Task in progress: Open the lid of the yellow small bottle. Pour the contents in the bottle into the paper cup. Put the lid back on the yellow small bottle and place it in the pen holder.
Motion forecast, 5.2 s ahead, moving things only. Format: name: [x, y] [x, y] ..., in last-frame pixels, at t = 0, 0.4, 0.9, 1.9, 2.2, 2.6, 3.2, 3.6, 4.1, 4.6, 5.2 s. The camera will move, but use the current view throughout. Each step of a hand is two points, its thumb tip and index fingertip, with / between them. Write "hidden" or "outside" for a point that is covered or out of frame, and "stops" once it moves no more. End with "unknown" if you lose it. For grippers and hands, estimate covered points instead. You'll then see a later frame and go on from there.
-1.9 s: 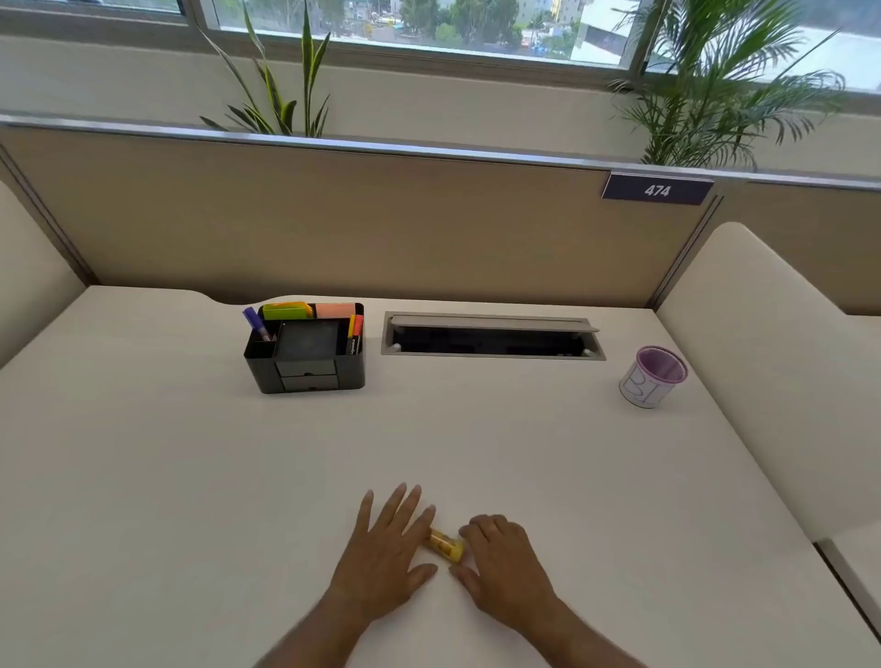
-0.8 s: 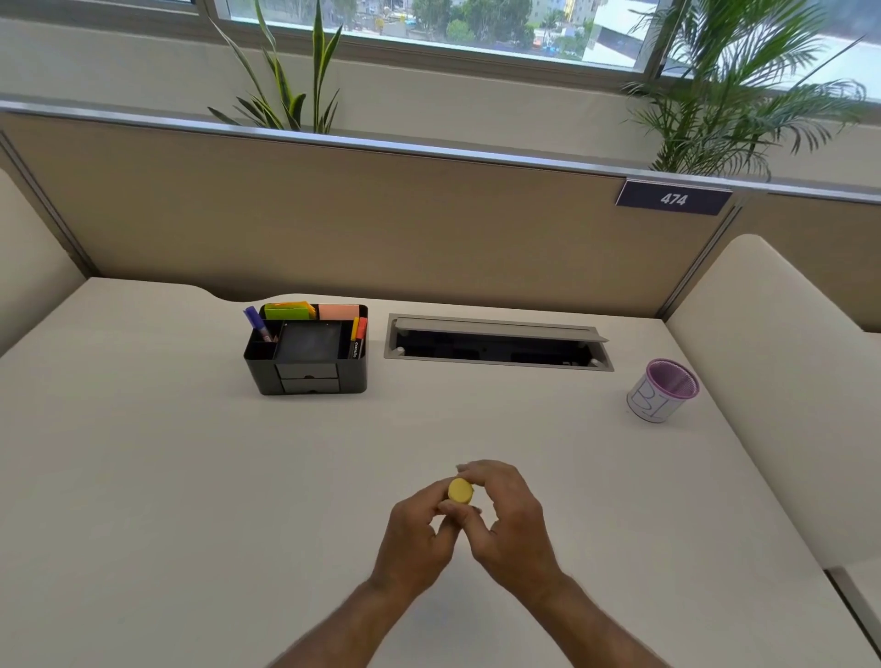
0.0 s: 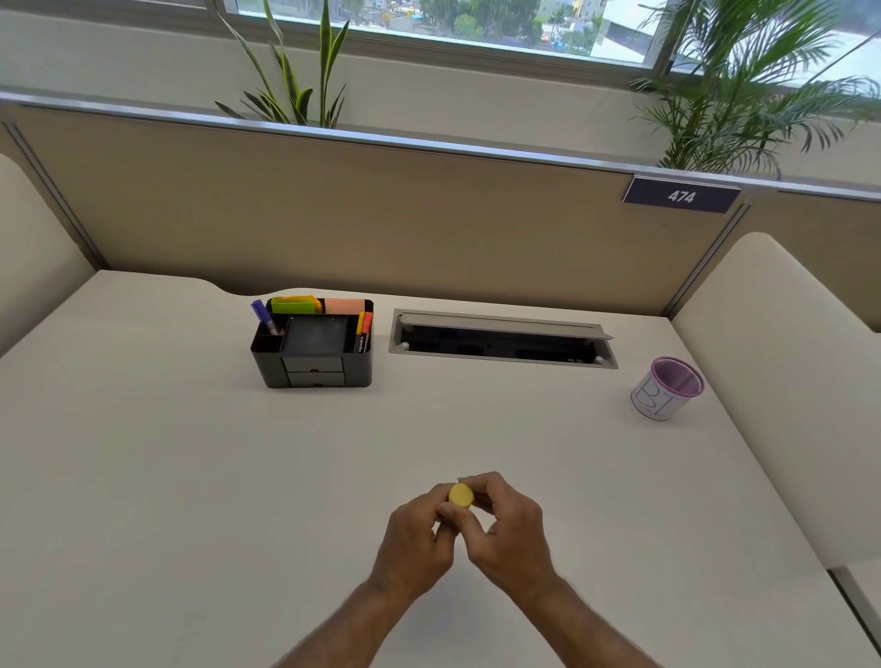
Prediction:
small clear yellowish bottle: [453, 507] [451, 496] [434, 485] [485, 479] [530, 456] [652, 387] [696, 364] [697, 362] [696, 359] [673, 354] [512, 437]
yellow bottle lid: [461, 494] [461, 480] [490, 495] [480, 531] stops
left hand: [459, 511]/[471, 492] [458, 505]/[465, 496] [446, 496]/[446, 482] [497, 489]/[494, 458] [550, 462]/[543, 431] [571, 445]/[542, 411] [567, 476]/[541, 417] [568, 475]/[540, 417] [568, 475]/[540, 416] [571, 446]/[536, 407] [520, 450]/[516, 421]
right hand: [451, 502]/[462, 489] [450, 491]/[463, 474] [469, 504]/[484, 483] [484, 507]/[492, 477] [529, 471]/[532, 447] [646, 392]/[661, 380] [697, 363]/[706, 352] [690, 361]/[712, 349] [695, 356]/[746, 329] [676, 349]/[704, 342] [520, 428]/[506, 438]

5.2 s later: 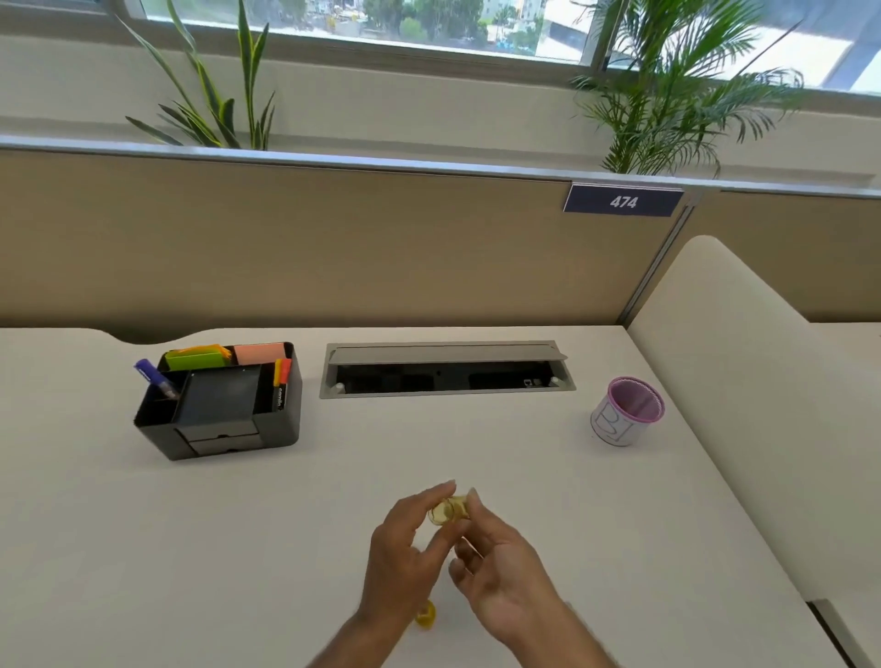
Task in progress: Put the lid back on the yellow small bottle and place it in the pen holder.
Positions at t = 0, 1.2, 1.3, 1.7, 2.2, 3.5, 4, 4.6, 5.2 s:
small clear yellowish bottle: [449, 511] [365, 592] [370, 589] [370, 595] [369, 611] [372, 618] [359, 584] [199, 420] [150, 405]
yellow bottle lid: [425, 614] [407, 575] [404, 569] [406, 567] [399, 580] [391, 601] [381, 562] [229, 402] [158, 399]
left hand: [458, 527]/[451, 492] [376, 609]/[377, 575] [379, 607]/[379, 572] [386, 607]/[386, 570] [399, 621]/[396, 576] [372, 626]/[397, 600] [370, 594]/[373, 549] [270, 567]/[244, 536] [271, 568]/[246, 516]
right hand: [457, 500]/[443, 512] [397, 599]/[399, 568] [394, 595]/[397, 571] [388, 602]/[393, 568] [382, 615]/[376, 584] [374, 638]/[373, 601] [366, 580]/[355, 557] [212, 411]/[199, 384] [141, 413]/[146, 394]

